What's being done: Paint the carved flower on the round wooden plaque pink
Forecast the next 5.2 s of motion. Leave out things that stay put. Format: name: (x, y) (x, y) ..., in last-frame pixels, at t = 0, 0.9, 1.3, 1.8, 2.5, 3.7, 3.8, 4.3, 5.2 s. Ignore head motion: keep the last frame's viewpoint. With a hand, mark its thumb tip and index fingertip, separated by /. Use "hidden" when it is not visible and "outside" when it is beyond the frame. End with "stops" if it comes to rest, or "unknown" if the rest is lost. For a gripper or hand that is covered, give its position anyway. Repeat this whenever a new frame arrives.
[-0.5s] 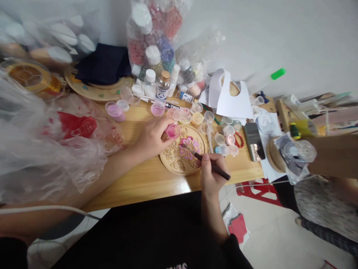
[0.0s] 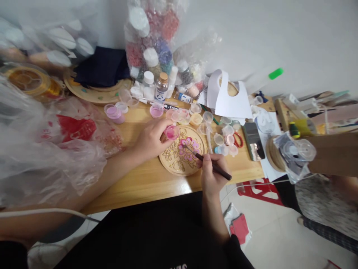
dark-handled palette knife: (207, 162) (209, 156) (207, 155) (209, 157) (205, 158) (221, 154) (223, 155) (218, 155) (219, 155)
right hand: (206, 153)/(202, 162) (208, 148)/(203, 156) (206, 147)/(201, 157) (208, 148)/(204, 157) (200, 150)/(197, 156) (225, 147)/(221, 156) (227, 147)/(223, 156) (219, 146)/(215, 155) (220, 148)/(218, 156)

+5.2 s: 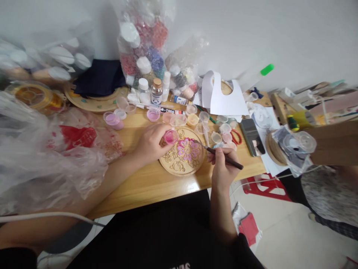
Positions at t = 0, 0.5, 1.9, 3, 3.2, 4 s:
dark-handled palette knife: (217, 153) (216, 153) (216, 153) (215, 156) (209, 156) (207, 158)
right hand: (217, 145)/(216, 154) (217, 146)/(215, 153) (217, 146)/(215, 153) (214, 147)/(212, 156) (207, 149)/(204, 158) (204, 150)/(203, 158)

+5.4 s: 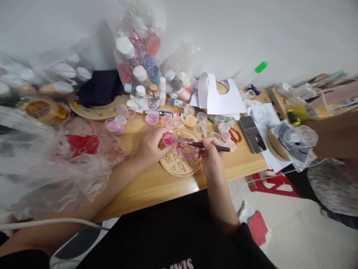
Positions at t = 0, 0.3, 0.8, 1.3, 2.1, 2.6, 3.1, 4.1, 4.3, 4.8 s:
dark-handled palette knife: (202, 145) (210, 152) (206, 155) (204, 154) (207, 153) (209, 156) (208, 155) (200, 152) (201, 152) (205, 149)
right hand: (202, 139)/(202, 146) (209, 147)/(210, 153) (204, 149)/(205, 155) (202, 148)/(203, 154) (204, 147)/(205, 154) (206, 149)/(206, 156) (205, 149)/(207, 155) (196, 146)/(197, 152) (198, 146)/(198, 152) (203, 143)/(203, 150)

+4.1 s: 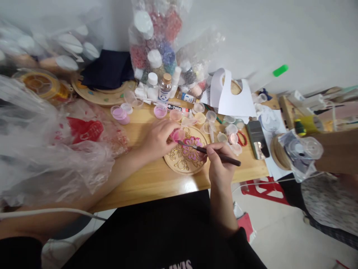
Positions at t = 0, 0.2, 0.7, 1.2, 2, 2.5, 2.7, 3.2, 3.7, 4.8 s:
dark-handled palette knife: (209, 152) (210, 153) (213, 150) (215, 157) stops
right hand: (206, 146)/(205, 152) (207, 146)/(206, 152) (213, 143)/(211, 151) (213, 150)/(213, 157) (212, 147)/(211, 154) stops

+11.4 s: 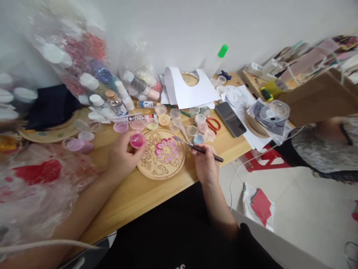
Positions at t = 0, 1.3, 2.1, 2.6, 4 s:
dark-handled palette knife: (199, 149) (182, 177) (179, 176) (176, 176) (175, 175)
round wooden flower plaque: (161, 155) (153, 171) stops
right hand: (208, 146)/(198, 146) (177, 174)/(178, 176) (176, 173)/(176, 176) (172, 174)/(172, 175) (170, 173)/(170, 175)

